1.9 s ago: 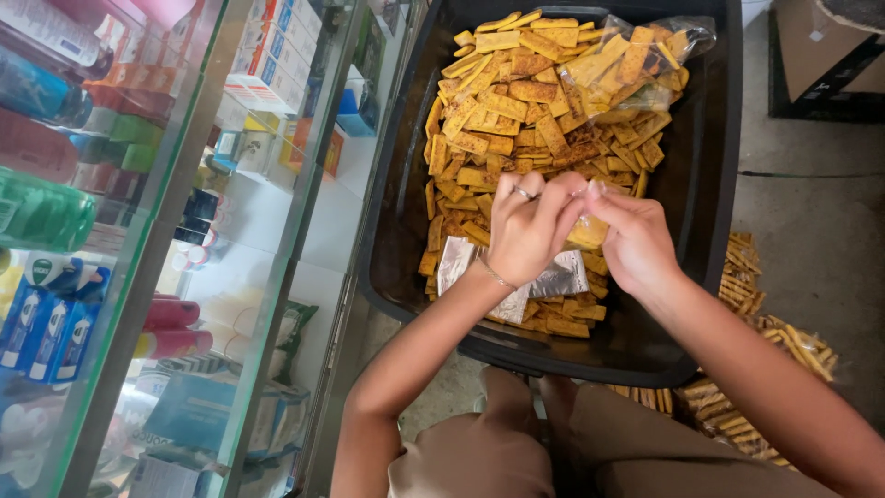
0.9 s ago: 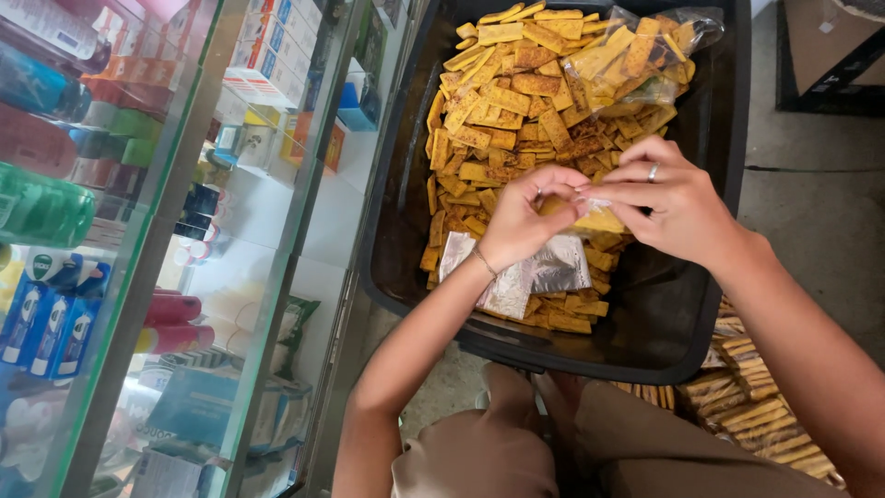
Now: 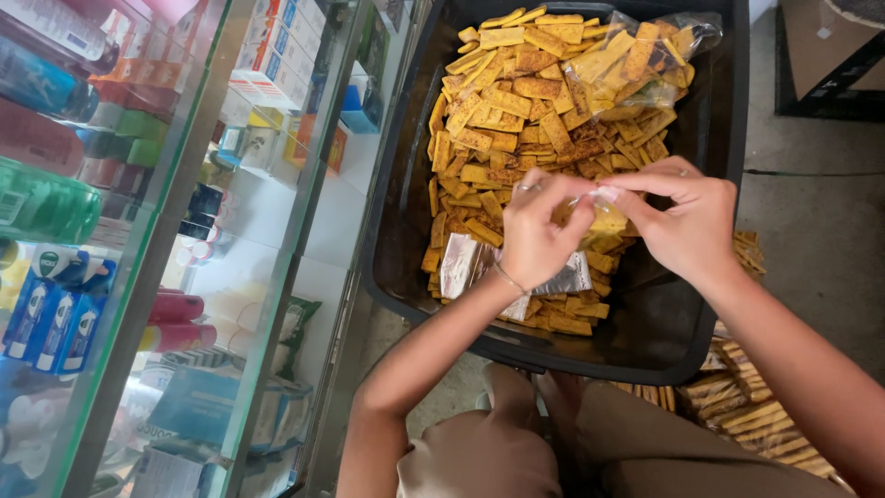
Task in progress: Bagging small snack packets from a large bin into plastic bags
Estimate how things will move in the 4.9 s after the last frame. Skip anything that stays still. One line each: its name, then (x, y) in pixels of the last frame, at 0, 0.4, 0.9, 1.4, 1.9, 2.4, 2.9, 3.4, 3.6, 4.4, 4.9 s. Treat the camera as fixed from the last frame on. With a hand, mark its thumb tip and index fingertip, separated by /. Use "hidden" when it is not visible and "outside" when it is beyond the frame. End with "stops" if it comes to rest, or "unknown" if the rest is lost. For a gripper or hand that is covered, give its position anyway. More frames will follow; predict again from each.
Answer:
clear bag filled with yellow crackers: (600, 217) (593, 209) (614, 215) (610, 215) (611, 160) (591, 227) (605, 234) (587, 229) (585, 218) (755, 256) (764, 265)
left hand: (586, 197)/(590, 190) (582, 192)/(582, 182) (599, 183)/(615, 154) (627, 181)/(631, 169) (568, 133)/(569, 144) (590, 172)/(597, 176) (602, 211)/(602, 196) (573, 192)/(577, 190) (573, 192)/(575, 189) (770, 234)/(784, 236) (777, 231)/(792, 229)
right hand: (605, 188)/(607, 179) (601, 178)/(621, 182) (627, 203)/(636, 202) (633, 176)/(639, 187) (665, 158)/(663, 177) (631, 202)/(632, 189) (617, 209)/(622, 196) (596, 216)/(617, 223) (595, 202)/(608, 197) (784, 234)/(833, 216) (795, 249)/(822, 229)

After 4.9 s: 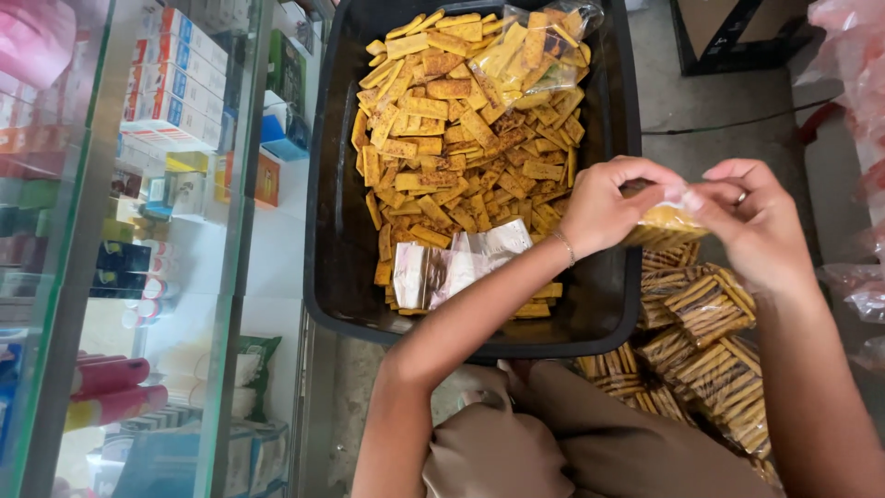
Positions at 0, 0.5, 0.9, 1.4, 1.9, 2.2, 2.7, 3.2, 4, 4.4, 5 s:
clear bag filled with yellow crackers: (666, 223) (652, 222) (637, 222) (635, 224) (641, 221) (646, 217) (639, 218) (633, 218) (628, 226) (638, 212) (645, 211)
left hand: (669, 189)/(680, 185) (652, 184)/(658, 184) (648, 182)/(671, 153) (639, 196)/(655, 183) (636, 181)/(651, 176) (633, 192)/(643, 176) (633, 186)/(645, 184) (630, 192)/(641, 194) (634, 194)/(640, 190) (647, 191)/(656, 180) (648, 173)/(645, 179)
right hand: (691, 202)/(710, 179) (667, 194)/(671, 181) (645, 194)/(656, 185) (656, 195)/(657, 179) (654, 187)/(666, 176) (654, 178)/(662, 173) (650, 183)/(653, 179) (658, 196)/(657, 187) (665, 173)/(664, 188) (655, 186)/(671, 212) (679, 204)/(698, 215)

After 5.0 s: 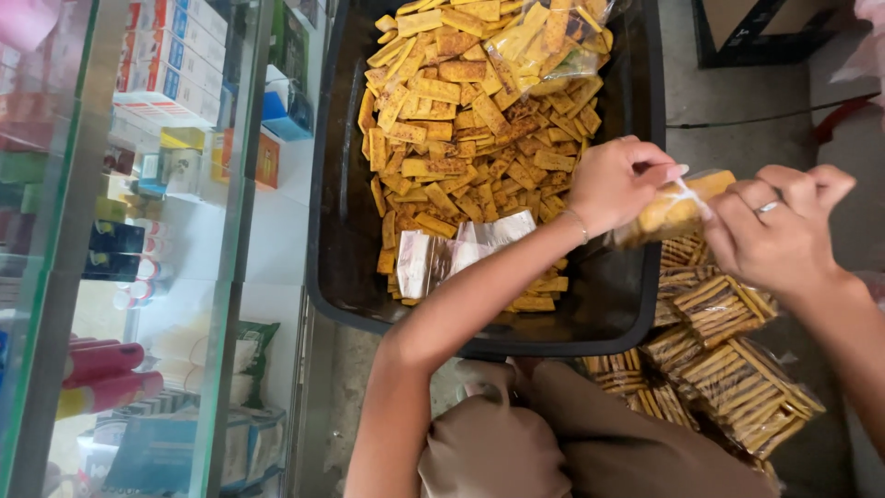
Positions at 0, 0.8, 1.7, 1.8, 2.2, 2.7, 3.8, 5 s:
clear bag filled with yellow crackers: (673, 209) (700, 215) (721, 457) (722, 472) (740, 494) (742, 476) hidden hidden
left hand: (681, 169)/(676, 174) (665, 230)/(651, 163) (502, 306)/(505, 287) (506, 306)/(506, 288) (507, 304)/(506, 286) (491, 290)/(497, 274) (411, 246)/(408, 233) (425, 227)/(427, 228)
right hand: (712, 203)/(732, 215) (780, 176)/(773, 183) (763, 453)/(772, 460) (771, 474)/(781, 487) outside (809, 494)/outside (494, 188)/(494, 190) (482, 241)/(475, 225)

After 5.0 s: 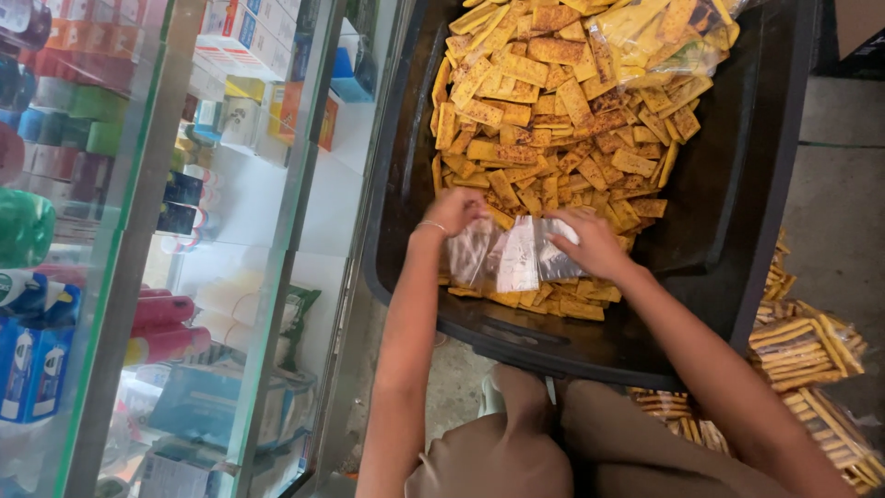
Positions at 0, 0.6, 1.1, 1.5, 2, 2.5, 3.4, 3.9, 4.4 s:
single empty clear plastic bag: hidden (514, 253) (523, 256) (561, 209) (562, 211) (560, 224) (553, 233) (559, 227) (552, 237)
left hand: (486, 213)/(487, 214) (525, 215)/(504, 233) (527, 221)/(512, 216) (457, 211)/(458, 202) (562, 211)/(559, 204) (563, 227)/(563, 220) (598, 212)/(590, 209) (539, 168)/(545, 199) (556, 206)/(558, 210)
right hand: (547, 237)/(542, 219) (515, 239)/(518, 233) (538, 231)/(539, 229) (578, 195)/(579, 193) (574, 194)/(573, 191) (569, 194)/(559, 176) (578, 207)/(557, 225) (618, 165)/(595, 193) (550, 221)/(558, 209)

